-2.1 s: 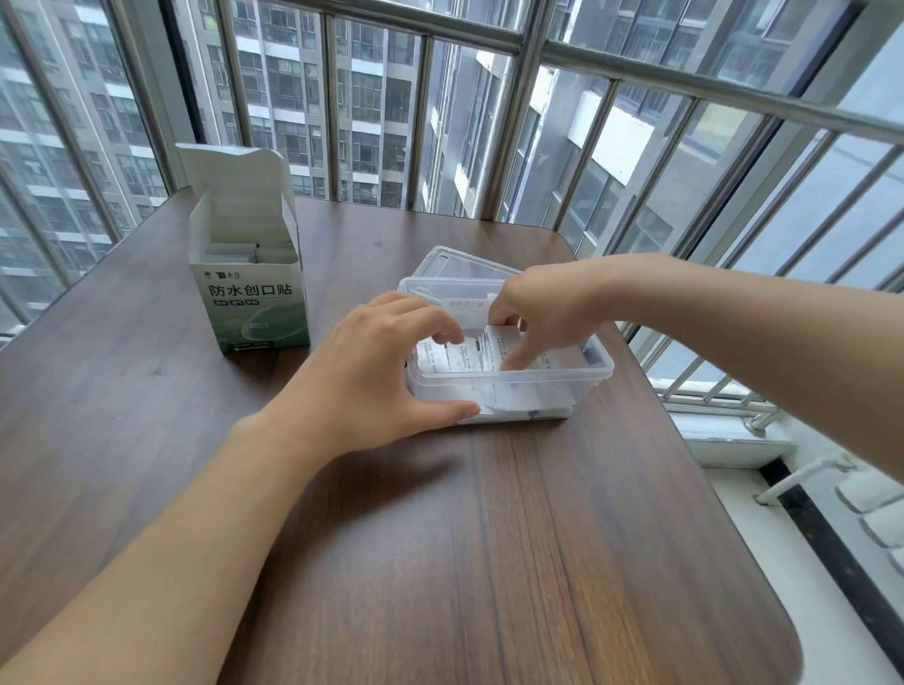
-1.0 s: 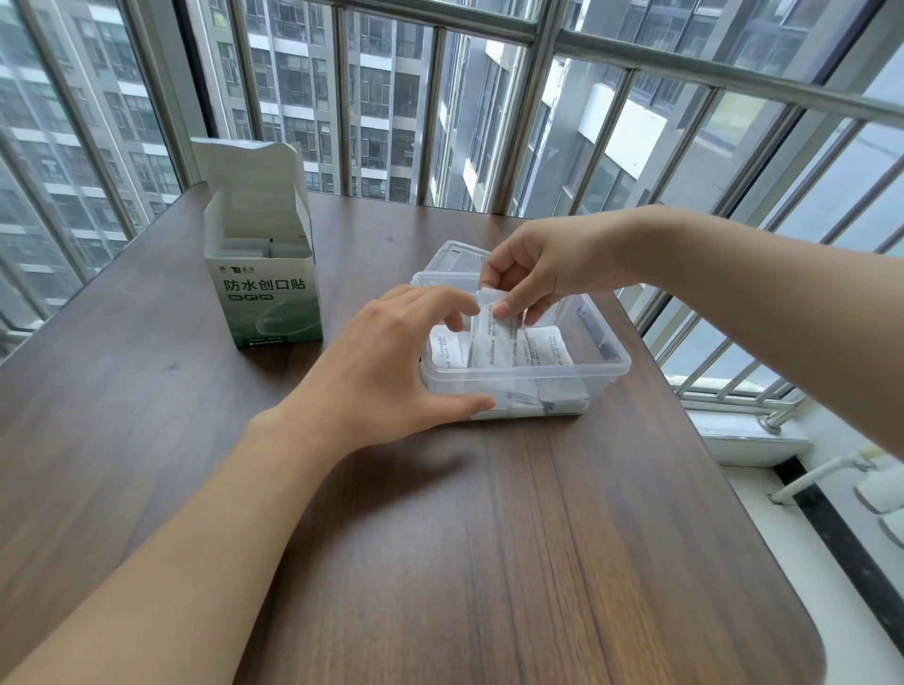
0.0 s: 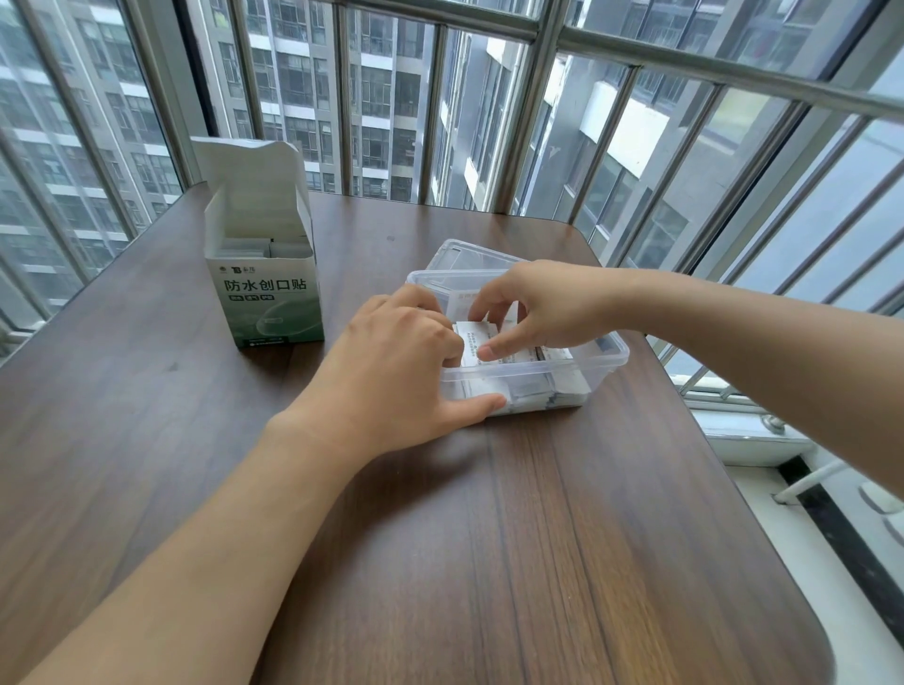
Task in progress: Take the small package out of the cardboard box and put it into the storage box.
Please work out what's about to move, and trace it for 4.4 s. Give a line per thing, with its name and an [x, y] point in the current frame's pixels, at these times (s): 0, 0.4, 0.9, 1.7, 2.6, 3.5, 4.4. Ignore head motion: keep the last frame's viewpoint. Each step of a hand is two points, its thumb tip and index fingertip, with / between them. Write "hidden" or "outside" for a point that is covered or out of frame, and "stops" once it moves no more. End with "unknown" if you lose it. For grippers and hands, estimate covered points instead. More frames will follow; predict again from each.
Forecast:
left hand: [505, 397]/[443, 383] [498, 400]/[436, 383] [496, 407]/[446, 375] [512, 405]/[471, 381] [507, 407]/[470, 379] [504, 403]/[468, 378] [510, 403]/[478, 339]
right hand: [475, 350]/[470, 320] [470, 367]/[443, 320] [454, 356]/[446, 321] [523, 360]/[491, 323] [522, 365]/[514, 338] [504, 365]/[471, 324] [495, 360]/[470, 332]

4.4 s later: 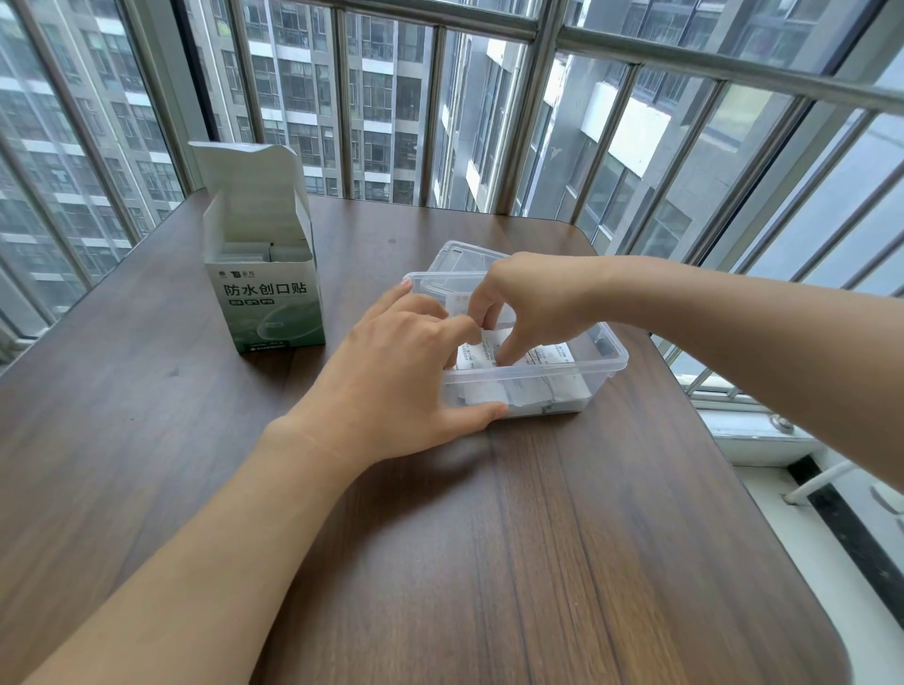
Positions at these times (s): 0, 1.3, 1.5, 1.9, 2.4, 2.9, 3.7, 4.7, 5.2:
small stack of white bandage packets: hidden hidden hidden hidden hidden hidden hidden [313, 194] [375, 315]
left hand: [513, 406]/[479, 341] [500, 400]/[445, 388] [502, 401]/[453, 386] [499, 398]/[451, 392] [510, 396]/[463, 370] [188, 166]/[123, 127] [225, 246]/[258, 233] [133, 144]/[171, 144] [339, 225]/[450, 301]
right hand: [498, 363]/[472, 334] [491, 369]/[446, 335] [493, 364]/[445, 334] [493, 351]/[444, 328] [499, 331]/[445, 308] [262, 196]/[252, 219] [270, 273]/[259, 270] [341, 152]/[334, 163] [395, 283]/[368, 208]

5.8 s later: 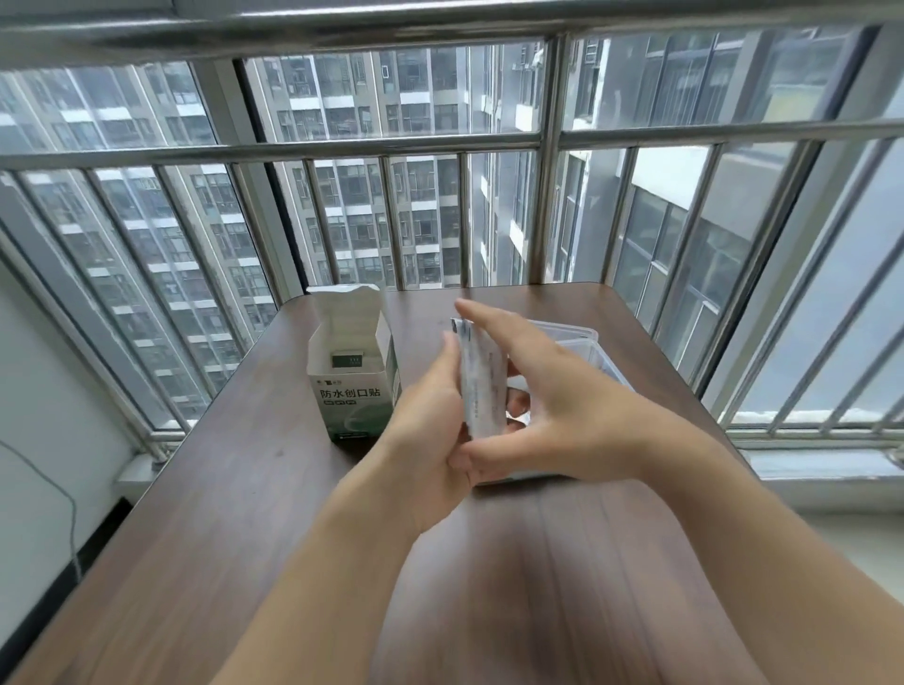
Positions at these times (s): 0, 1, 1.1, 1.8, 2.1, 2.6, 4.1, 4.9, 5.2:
small stack of white bandage packets: [482, 379] [530, 342] [548, 325] [584, 402] [584, 405] [578, 415] [581, 416] [588, 405] [588, 404]
left hand: [461, 324]/[536, 347] [485, 285]/[543, 330] [495, 298]/[519, 340] [542, 438]/[510, 423] [543, 442]/[513, 429] [546, 451]/[515, 425] [547, 457]/[514, 423] [584, 463]/[542, 426] [584, 464]/[544, 426]
right hand: [458, 457]/[457, 302] [524, 310]/[523, 319] [543, 301]/[555, 307] [580, 395]/[580, 383] [574, 402]/[557, 379] [543, 406]/[551, 379] [546, 408]/[542, 386] [581, 389]/[568, 384] [589, 380]/[565, 372]

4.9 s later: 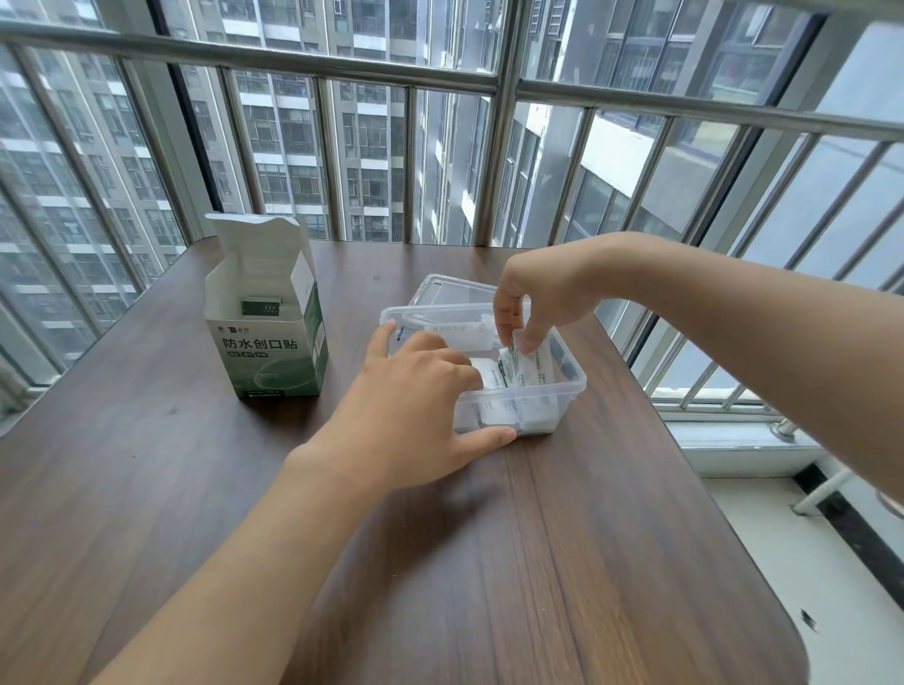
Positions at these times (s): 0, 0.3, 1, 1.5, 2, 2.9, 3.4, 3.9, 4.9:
small stack of white bandage packets: [527, 366] [527, 365] [534, 360] [538, 362] [516, 340] [492, 376] [487, 378] stops
left hand: [518, 427]/[478, 389] [518, 428]/[480, 389] [556, 420]/[508, 367] [556, 429]/[516, 372] [521, 414]/[480, 324] [478, 445]/[448, 364] [475, 439]/[443, 360] [473, 420]/[439, 351] [270, 385]/[248, 306]
right hand: [521, 352]/[508, 347] [529, 343]/[506, 335] [531, 347]/[519, 330] [536, 358]/[536, 348] [518, 315]/[521, 317] [497, 363]/[482, 348] [493, 371]/[475, 346] [472, 357]/[464, 335] [290, 317]/[258, 299]

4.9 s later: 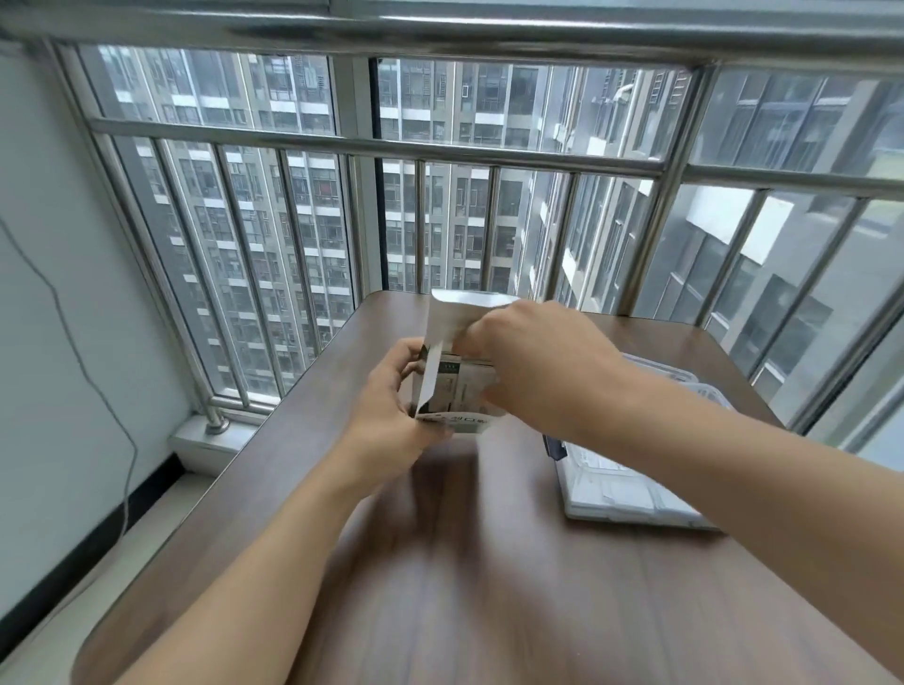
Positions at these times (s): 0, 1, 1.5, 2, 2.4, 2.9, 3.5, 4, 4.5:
green and white cardboard bandage box: [459, 374] [480, 344] [487, 371] [469, 389] [478, 384] stops
bunch of white bandage packets with green ends: hidden hidden [511, 365] [521, 366] [570, 339] [613, 432] [638, 391] [642, 359] [643, 366]
left hand: [460, 434]/[450, 362] [480, 399]/[471, 315] [483, 431]/[468, 348] [473, 449]/[450, 372] [438, 418]/[412, 331] [595, 396]/[621, 425] [676, 428]/[659, 401] [653, 400]/[634, 375] [647, 402]/[627, 350]
right hand: [491, 377]/[466, 359] [538, 338]/[534, 357] [508, 347]/[498, 347] [529, 328]/[515, 330] [600, 319]/[589, 308] [596, 382]/[581, 374] [612, 343]/[588, 342] [627, 330]/[587, 305] [621, 367]/[603, 354]

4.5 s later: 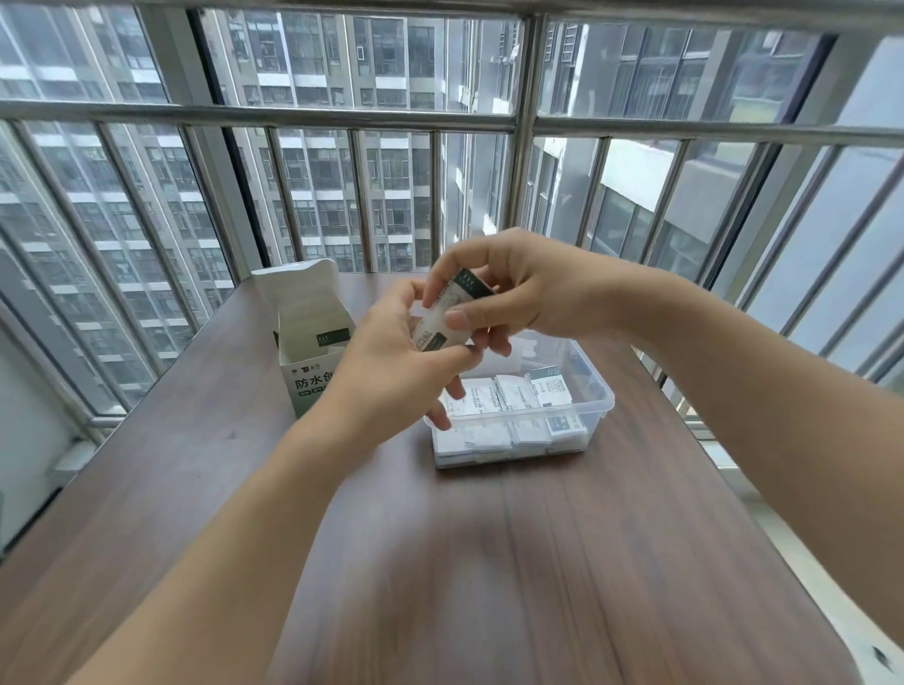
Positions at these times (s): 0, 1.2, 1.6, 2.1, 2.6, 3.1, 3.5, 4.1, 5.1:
bunch of white bandage packets with green ends: [448, 314] [445, 399] [446, 405] [446, 405] [448, 407] [446, 393] [483, 376] [480, 400] [483, 405]
left hand: [479, 348]/[458, 302] [468, 447]/[436, 365] [467, 446]/[432, 363] [471, 454]/[441, 371] [471, 454]/[439, 367] [471, 453]/[440, 368] [471, 452]/[432, 362] stops
right hand: [450, 319]/[435, 309] [443, 397]/[437, 369] [444, 394]/[435, 355] [487, 401]/[456, 366] [451, 400]/[440, 373] [442, 370]/[445, 360] [472, 351]/[468, 348] [477, 371]/[470, 370] [477, 374]/[491, 371]

